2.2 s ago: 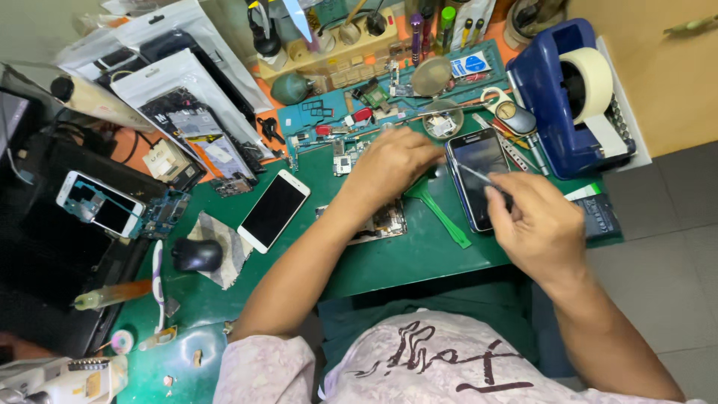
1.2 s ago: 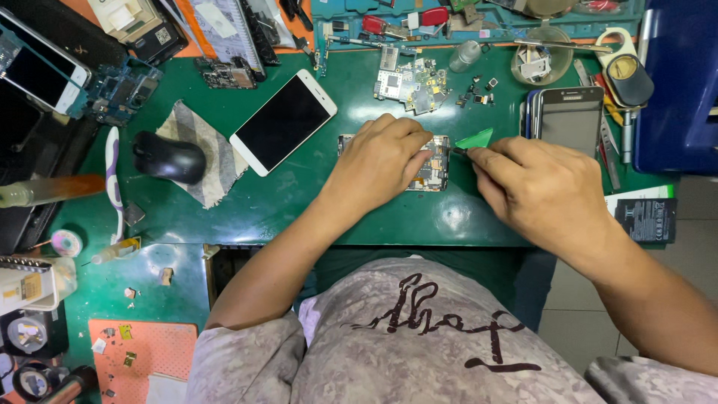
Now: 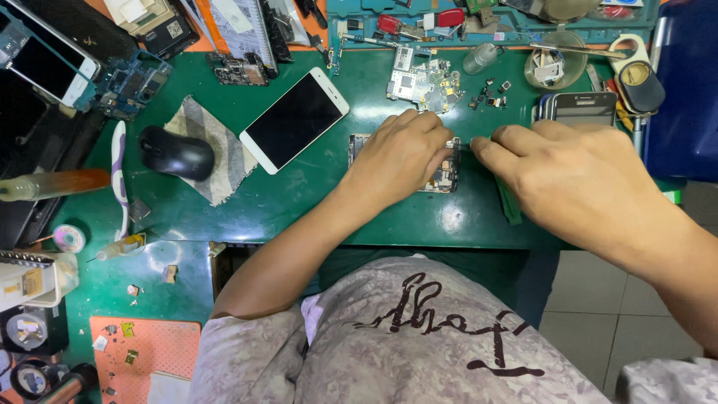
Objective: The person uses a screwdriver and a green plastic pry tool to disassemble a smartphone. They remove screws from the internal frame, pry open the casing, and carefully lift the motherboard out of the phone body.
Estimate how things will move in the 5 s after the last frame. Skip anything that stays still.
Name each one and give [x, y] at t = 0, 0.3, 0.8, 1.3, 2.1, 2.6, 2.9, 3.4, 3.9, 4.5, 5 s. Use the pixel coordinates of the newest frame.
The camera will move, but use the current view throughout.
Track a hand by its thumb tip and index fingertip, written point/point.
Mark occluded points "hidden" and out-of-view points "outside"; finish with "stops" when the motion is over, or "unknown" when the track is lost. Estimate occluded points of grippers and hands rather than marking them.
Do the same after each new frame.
opened smartphone with exposed motherboard: [406, 164] [418, 166] [418, 166] [418, 166] [418, 166] [422, 160] [420, 160] [424, 160] [424, 161] [406, 177] [425, 211]
precision screwdriver with red cap: [480, 149] [514, 154] [517, 218] [519, 216] [509, 191] [500, 184] [494, 183] [468, 159] [483, 172] [485, 182] [489, 156]
small black plastic phone cover piece: hidden hidden hidden hidden hidden hidden hidden hidden hidden [440, 127] [448, 155]
left hand: [448, 153]/[441, 143] [441, 149]/[438, 155] [464, 135]/[456, 148] [515, 112]/[505, 116] [468, 140]/[466, 114] [426, 193]/[426, 133] [426, 192]/[424, 136] [424, 191]/[420, 138] [422, 192]/[416, 144] [416, 179]/[412, 151] [435, 202]/[441, 162]
right hand: [512, 162]/[485, 145] [537, 167]/[526, 153] [517, 228]/[515, 219] [512, 225]/[512, 219] [506, 198]/[506, 189] [502, 190]/[501, 184] [496, 188]/[499, 187] [509, 178]/[481, 170] [501, 179]/[494, 171] [481, 185]/[483, 179] [501, 169]/[504, 156]

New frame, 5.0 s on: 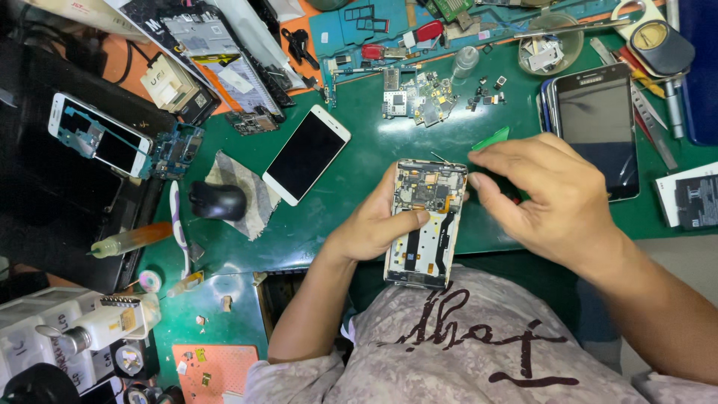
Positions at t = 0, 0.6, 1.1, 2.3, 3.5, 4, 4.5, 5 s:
opened smartphone with exposed motherboard: [425, 222] [430, 230] [427, 227] [431, 231] [407, 212] [409, 212] [402, 211] [397, 210]
precision screwdriver with red cap: [458, 171] [458, 171] [458, 171] [458, 171] [475, 154] [443, 170] [447, 165] [461, 149]
small black plastic phone cover piece: [433, 166] [434, 173] [433, 172] [425, 178] [413, 157] [420, 161] [410, 156] [406, 147]
left hand: [427, 214]/[429, 174] [427, 218]/[442, 167] [436, 213]/[447, 153] [429, 230]/[451, 155] [404, 182]/[425, 142] [407, 184]/[431, 154] [404, 180]/[425, 147] [403, 171]/[424, 141]
right hand: [474, 174]/[474, 162] [451, 189]/[451, 167] [445, 178]/[442, 162] [431, 181]/[442, 175] [513, 183]/[488, 141] [454, 183]/[452, 167] [453, 172]/[459, 159] [446, 175]/[461, 131]

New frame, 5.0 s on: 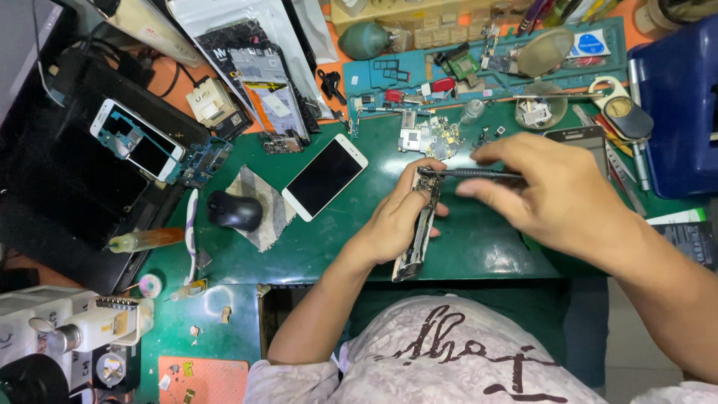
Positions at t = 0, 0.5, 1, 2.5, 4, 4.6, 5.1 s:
opened smartphone with exposed motherboard: [416, 224] [420, 229] [421, 228] [427, 233] [402, 226] [429, 232] [434, 237]
precision screwdriver with red cap: [477, 174] [473, 185] [477, 180] [484, 197] hidden [487, 215] [487, 215]
small black plastic phone cover piece: [427, 172] [433, 179] [437, 177] [442, 187] [412, 176] [442, 182] [440, 181]
left hand: [424, 192]/[442, 168] [429, 198]/[444, 177] [431, 198]/[448, 174] [443, 215]/[461, 183] [385, 181]/[418, 169] [394, 178]/[451, 167] [414, 190]/[461, 217]
right hand: [465, 193]/[479, 159] [475, 192]/[488, 191] [474, 187]/[503, 182] [480, 206]/[498, 194] [452, 184]/[458, 180] [508, 126]/[512, 119] [444, 183]/[449, 182]

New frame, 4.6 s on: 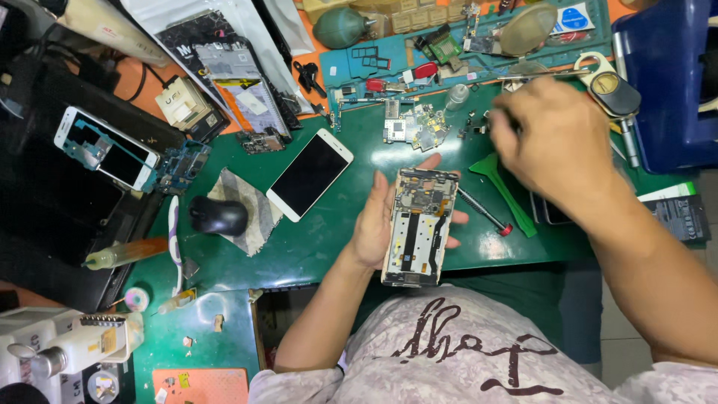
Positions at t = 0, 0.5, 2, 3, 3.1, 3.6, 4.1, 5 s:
opened smartphone with exposed motherboard: [420, 227] [424, 232] [431, 236] [417, 230] [412, 228] [418, 231] [408, 224] [404, 222]
small black plastic phone cover piece: [430, 175] [427, 175] [433, 180] [519, 102] [535, 97] [521, 93] stops
left hand: [380, 174]/[439, 158] [401, 185]/[451, 209] [404, 185]/[448, 172] [375, 186]/[428, 167] [365, 185]/[421, 164] [362, 186]/[427, 162] [353, 183]/[418, 157] [359, 183]/[414, 160]
right hand: [494, 111]/[498, 104] [431, 176]/[437, 174] [456, 189]/[449, 171] [546, 113]/[550, 116] [561, 110]/[576, 106] [537, 101]/[557, 94] [476, 212]/[499, 215] [481, 210]/[479, 194]

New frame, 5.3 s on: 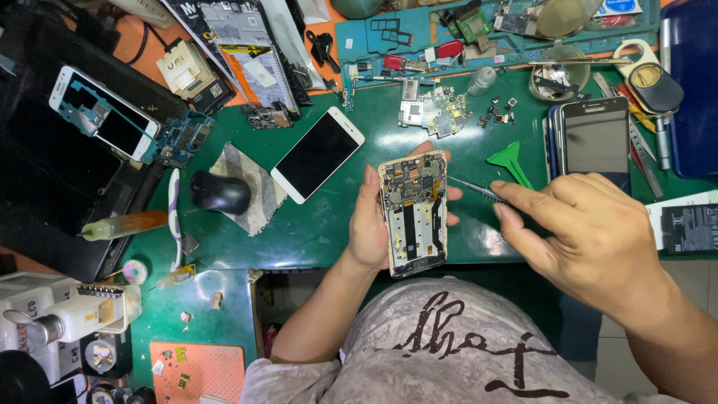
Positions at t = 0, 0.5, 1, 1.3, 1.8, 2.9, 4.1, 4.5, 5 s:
opened smartphone with exposed motherboard: [415, 213] [427, 208] [439, 208] [440, 208] [444, 204] [442, 212] [422, 202] [429, 201] [421, 206]
precision screwdriver with red cap: [494, 196] [501, 193] [512, 180] [512, 179] [522, 180] [514, 187] [650, 88] [656, 87] [642, 106]
left hand: [371, 170]/[431, 146] [404, 180]/[440, 150] [414, 169]/[450, 143] [416, 170]/[452, 144] [431, 173]/[457, 145] [424, 175]/[457, 150] [443, 179]/[437, 141] [440, 188]/[437, 149] [438, 189]/[431, 147]
right hand: [499, 204]/[497, 189] [507, 202]/[516, 197] [513, 197]/[519, 144] [525, 199]/[504, 174] [530, 185]/[536, 162] [489, 206]/[537, 165] [601, 94]/[599, 93] [580, 73]/[599, 98] [566, 100]/[597, 82]

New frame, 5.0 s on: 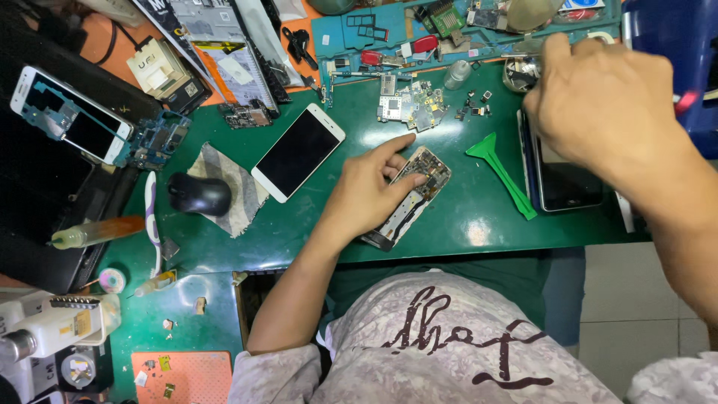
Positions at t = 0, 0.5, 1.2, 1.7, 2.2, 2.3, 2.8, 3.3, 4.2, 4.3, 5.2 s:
opened smartphone with exposed motherboard: [406, 198] [395, 189] [422, 198] [421, 204] [428, 199] [432, 193] [426, 219] [425, 229] [432, 233] [430, 234] [411, 204]
precision screwdriver with red cap: [611, 90] [454, 159] [481, 164] stops
left hand: [421, 179]/[413, 138] [373, 164]/[377, 133] [423, 194]/[416, 139] [421, 197]/[417, 143] [429, 197]/[431, 155] [434, 200]/[439, 154] [426, 198]/[425, 147] [425, 216]/[438, 149] [431, 228]/[441, 150] [429, 227]/[439, 151] [407, 199]/[404, 158]
right hand: [541, 87]/[570, 69] [461, 164]/[455, 153] [449, 179]/[455, 165] [463, 171]/[468, 161] [461, 167]/[461, 163] [465, 167]/[461, 162] [471, 161]/[470, 156] [432, 193]/[436, 180] [440, 198]/[446, 164] [438, 197]/[438, 173] [495, 103]/[500, 93]

